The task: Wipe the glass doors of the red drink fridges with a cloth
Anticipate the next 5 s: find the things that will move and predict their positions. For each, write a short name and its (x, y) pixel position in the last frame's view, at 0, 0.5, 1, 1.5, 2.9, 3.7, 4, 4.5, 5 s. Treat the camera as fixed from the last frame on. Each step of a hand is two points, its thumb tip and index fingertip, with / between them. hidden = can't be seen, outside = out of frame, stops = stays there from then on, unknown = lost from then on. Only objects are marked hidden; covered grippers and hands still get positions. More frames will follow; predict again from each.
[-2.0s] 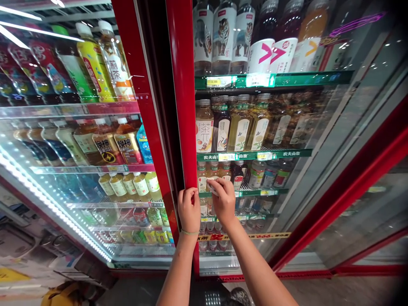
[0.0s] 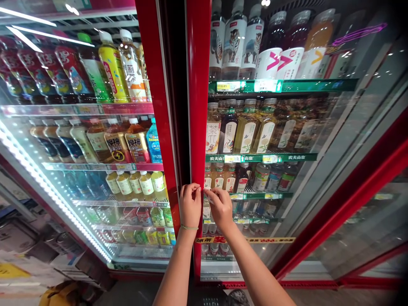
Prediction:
white cleaning cloth: (208, 195) (209, 191) (209, 198) (220, 188) (235, 189) (247, 186) (257, 186) (279, 186) (280, 188)
left hand: (198, 188)/(199, 187) (198, 190)/(200, 189) (200, 191)/(202, 190) (205, 191)/(206, 188) (216, 191)/(217, 186) (232, 188)/(234, 183) (241, 188)/(243, 183) (255, 189)/(255, 184) (266, 189)/(267, 181)
right hand: (212, 192)/(204, 185) (211, 197)/(206, 190) (212, 197)/(206, 191) (222, 192)/(217, 183) (235, 191)/(233, 184) (249, 188)/(247, 180) (259, 189)/(256, 180) (277, 187)/(273, 179) (282, 189)/(279, 180)

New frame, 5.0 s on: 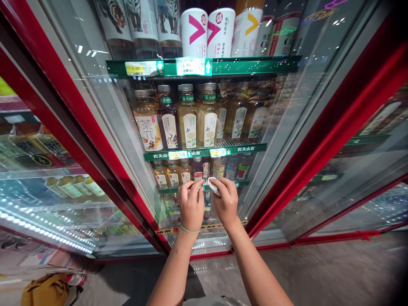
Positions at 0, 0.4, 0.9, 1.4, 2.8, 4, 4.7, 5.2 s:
white cleaning cloth: (214, 186) (228, 184) (232, 183) (249, 179) (260, 180) (254, 187) (253, 190) (254, 192)
left hand: (200, 188)/(202, 180) (209, 188)/(212, 180) (218, 188)/(221, 178) (227, 188)/(229, 178) (236, 195)/(235, 185) (242, 192)/(245, 183) (241, 193)/(244, 184) (238, 194)/(241, 185)
right hand: (216, 186)/(212, 179) (229, 185)/(224, 176) (236, 185)/(231, 176) (249, 183)/(246, 174) (260, 189)/(263, 174) (260, 196)/(263, 179) (258, 197)/(261, 181) (258, 198)/(260, 180)

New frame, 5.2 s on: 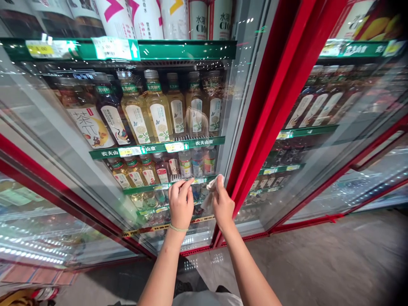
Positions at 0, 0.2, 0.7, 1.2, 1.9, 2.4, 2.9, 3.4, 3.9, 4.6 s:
white cleaning cloth: (212, 185) (209, 181) (211, 180) (220, 177) (220, 182) (215, 175) (207, 183) (212, 177) (208, 173) (198, 172)
left hand: (189, 188)/(193, 178) (189, 188)/(193, 178) (185, 189)/(189, 179) (180, 189)/(184, 180) (178, 189)/(181, 180) (175, 189)/(179, 181) (170, 190)/(173, 182) (166, 191)/(169, 182) (168, 192)/(171, 184) (156, 188)/(161, 181)
right hand: (216, 190)/(217, 173) (215, 189)/(213, 172) (212, 185)/(213, 170) (213, 181)/(210, 174) (203, 190)/(202, 178) (197, 189)/(197, 177) (191, 192)/(188, 182) (200, 186)/(195, 175) (201, 182)/(197, 174) (196, 177)/(199, 165)

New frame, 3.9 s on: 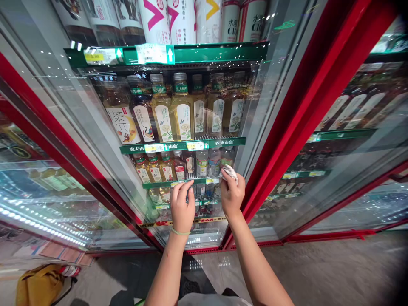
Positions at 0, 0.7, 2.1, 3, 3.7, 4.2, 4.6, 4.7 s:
white cleaning cloth: (229, 173) (220, 172) (197, 180) (188, 175) (192, 177) (179, 178) (185, 180) (189, 175)
left hand: (190, 189)/(193, 182) (180, 184)/(184, 177) (160, 183)/(163, 177) (152, 183)/(157, 179) (154, 184)/(157, 180) (156, 185)/(158, 180) stops
right hand: (221, 182)/(218, 173) (217, 176)/(223, 165) (196, 182)/(193, 173) (188, 180)/(185, 171) (191, 182)/(187, 174) (181, 183)/(173, 175) (181, 183)/(173, 177) (185, 181)/(180, 174)

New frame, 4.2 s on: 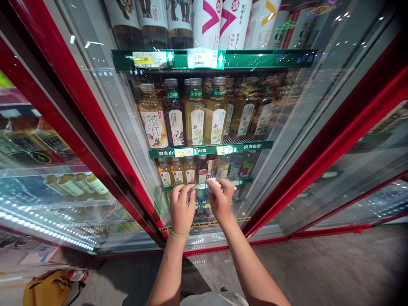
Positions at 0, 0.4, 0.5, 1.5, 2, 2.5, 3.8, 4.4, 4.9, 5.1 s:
white cleaning cloth: (215, 184) (221, 185) (226, 181) (213, 188) (206, 189) (188, 187) (177, 195) (178, 188) (167, 196) (166, 189)
left hand: (192, 192)/(194, 186) (193, 192)/(195, 186) (193, 192)/(195, 187) (177, 191)/(178, 187) (157, 192)/(158, 188) (151, 193)/(152, 191) (150, 195)/(152, 192) (144, 198)/(147, 195) (139, 197)/(143, 194) (137, 197)/(141, 195)
right hand: (216, 188)/(210, 181) (216, 188)/(209, 183) (221, 186)/(216, 179) (200, 190)/(194, 185) (194, 190)/(187, 185) (181, 190)/(175, 184) (177, 193)/(169, 188) (174, 192)/(167, 187) (159, 194)/(149, 189) (157, 193)/(146, 189)

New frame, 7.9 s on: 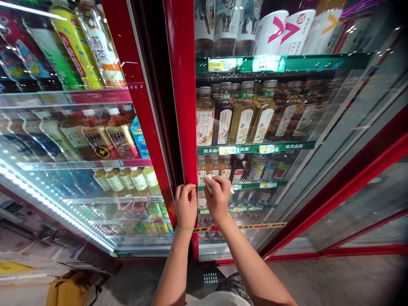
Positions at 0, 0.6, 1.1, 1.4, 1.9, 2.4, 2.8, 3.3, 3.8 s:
white cleaning cloth: (212, 184) (216, 188) (219, 191) (213, 188) (235, 193) (244, 184) (250, 181) (267, 183) (275, 179)
left hand: (192, 189)/(196, 187) (194, 188)/(193, 187) (193, 187)/(194, 188) (193, 188)/(193, 188) (202, 187)/(203, 183) (212, 185)/(213, 182) (222, 186)/(222, 182) (235, 186)/(236, 182) (246, 185)/(247, 181)
right hand: (209, 186)/(206, 180) (212, 188)/(210, 183) (206, 192)/(203, 188) (212, 192)/(208, 187) (219, 192)/(216, 188) (236, 184)/(236, 179) (241, 185)/(240, 179) (249, 187)/(245, 183) (266, 182)/(266, 177)

